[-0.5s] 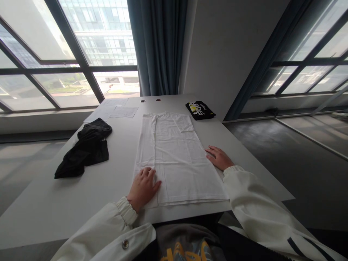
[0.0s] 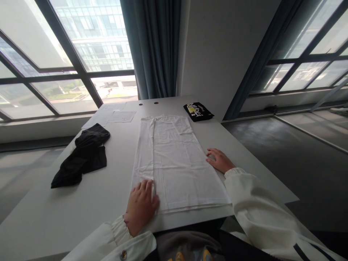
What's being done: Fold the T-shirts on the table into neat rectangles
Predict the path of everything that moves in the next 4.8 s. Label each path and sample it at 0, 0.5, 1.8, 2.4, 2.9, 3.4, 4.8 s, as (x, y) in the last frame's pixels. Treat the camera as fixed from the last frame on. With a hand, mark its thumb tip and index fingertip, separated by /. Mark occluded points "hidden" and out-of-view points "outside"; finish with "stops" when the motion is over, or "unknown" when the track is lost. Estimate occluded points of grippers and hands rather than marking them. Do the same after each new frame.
white T-shirt: (172, 158) (171, 158) (166, 154) (163, 162) (165, 163) (164, 163) (161, 158)
left hand: (154, 195)/(155, 184) (152, 190)/(151, 194) (216, 186)/(218, 188) (185, 187)/(189, 188) (177, 190)/(179, 193) (161, 199)/(163, 201) (159, 182)/(162, 172)
right hand: (208, 159)/(207, 157) (208, 158)/(207, 157) (211, 146)/(209, 147) (186, 125)/(183, 125) (180, 116)/(178, 117) (160, 123)/(159, 121) (183, 173)/(178, 169)

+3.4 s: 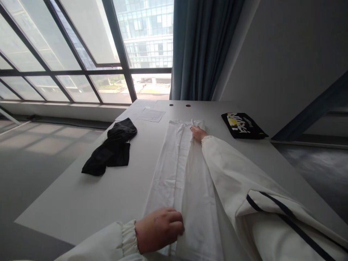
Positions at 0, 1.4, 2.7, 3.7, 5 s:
white T-shirt: (184, 175) (183, 172) (182, 167) (182, 161) (184, 163)
left hand: (178, 231)/(179, 235) (177, 204)/(183, 192) (169, 151)/(170, 143) (170, 196)/(169, 198) (184, 221)/(183, 214)
right hand: (189, 130)/(188, 127) (209, 203)/(204, 196) (205, 153)/(203, 146) (205, 223)/(204, 225) (222, 225)/(214, 217)

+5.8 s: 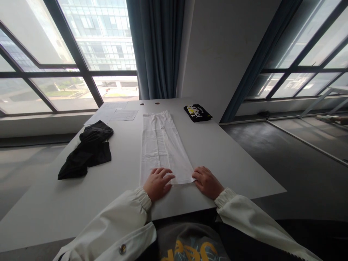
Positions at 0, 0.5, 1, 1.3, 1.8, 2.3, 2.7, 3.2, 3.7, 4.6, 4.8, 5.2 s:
white T-shirt: (162, 146) (162, 147) (163, 149) (164, 150) (164, 150) (164, 150) (165, 148) (166, 149) (167, 150) stops
left hand: (169, 183)/(174, 178) (173, 185)/(175, 184) (166, 171)/(169, 167) (158, 158)/(156, 150) (161, 163)/(158, 152) (162, 163)/(159, 152) (162, 164)/(159, 152) (162, 164)/(159, 152) (162, 163)/(159, 152) (161, 162)/(161, 165) (161, 162)/(161, 166) (165, 164)/(163, 167)
right hand: (197, 180)/(193, 180) (198, 180)/(192, 178) (184, 173)/(180, 170) (168, 158)/(165, 148) (168, 130)/(169, 125) (170, 120)/(174, 117) (164, 119)/(165, 115) (166, 119)/(168, 116) (172, 118)/(175, 116) (159, 119)/(159, 119) stops

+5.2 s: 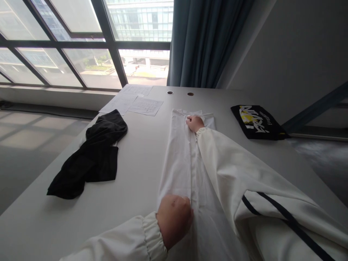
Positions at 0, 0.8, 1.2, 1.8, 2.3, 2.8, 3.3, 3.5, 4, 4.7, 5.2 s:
left hand: (190, 210)/(186, 213) (193, 211)/(194, 185) (194, 209)/(192, 183) (197, 210)/(193, 185) (202, 210)/(196, 185) (175, 245)/(178, 213) outside/(165, 255) (149, 255)/(162, 255) outside/(160, 257) (144, 257)/(155, 259) outside/(151, 258)
right hand: (189, 120)/(187, 118) (177, 126)/(180, 119) (167, 129)/(169, 122) (167, 122)/(170, 116) (165, 130)/(169, 123) (170, 154)/(171, 142) (231, 252)/(222, 222) outside/(225, 257) outside outside outside

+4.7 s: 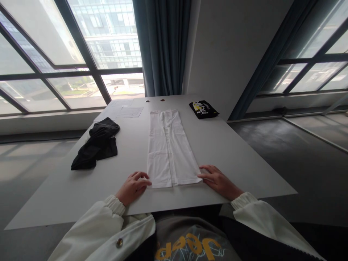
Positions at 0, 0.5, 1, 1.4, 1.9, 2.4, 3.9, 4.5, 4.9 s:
white T-shirt: (170, 146) (169, 149) (169, 146) (169, 144) (168, 140) (168, 141) (166, 140) stops
left hand: (144, 185)/(150, 185) (145, 182)/(148, 183) (144, 163)/(146, 161) (141, 160)/(143, 160) (144, 139)/(145, 139) (148, 144)/(147, 140) (152, 140)/(152, 141) (150, 141)/(149, 143) (149, 140)/(150, 139)
right hand: (204, 180)/(198, 178) (201, 184)/(198, 187) (197, 173)/(192, 167) (197, 164)/(196, 165) (189, 134)/(189, 136) (185, 140)/(185, 138) (166, 140)/(165, 141) stops

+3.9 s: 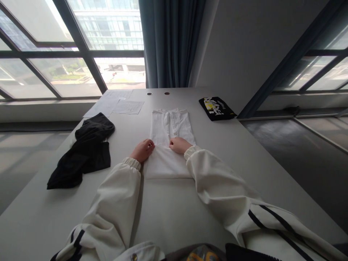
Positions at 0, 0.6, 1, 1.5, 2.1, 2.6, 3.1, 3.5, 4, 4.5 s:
left hand: (153, 146)/(154, 147) (151, 147)/(150, 149) (150, 146)/(151, 144) (164, 156)/(164, 146) (171, 153)/(171, 147) (174, 153)/(173, 144) (172, 154)/(172, 145) (168, 160)/(167, 150) (155, 159)/(153, 148) (177, 167)/(177, 155)
right hand: (170, 146)/(170, 147) (171, 148)/(169, 146) (171, 146)/(169, 147) (171, 145)/(169, 147) (178, 147)/(177, 148) (179, 148)/(176, 149) (180, 151)/(176, 146) (182, 162)/(182, 150) (190, 156)/(193, 145) (186, 162)/(184, 149)

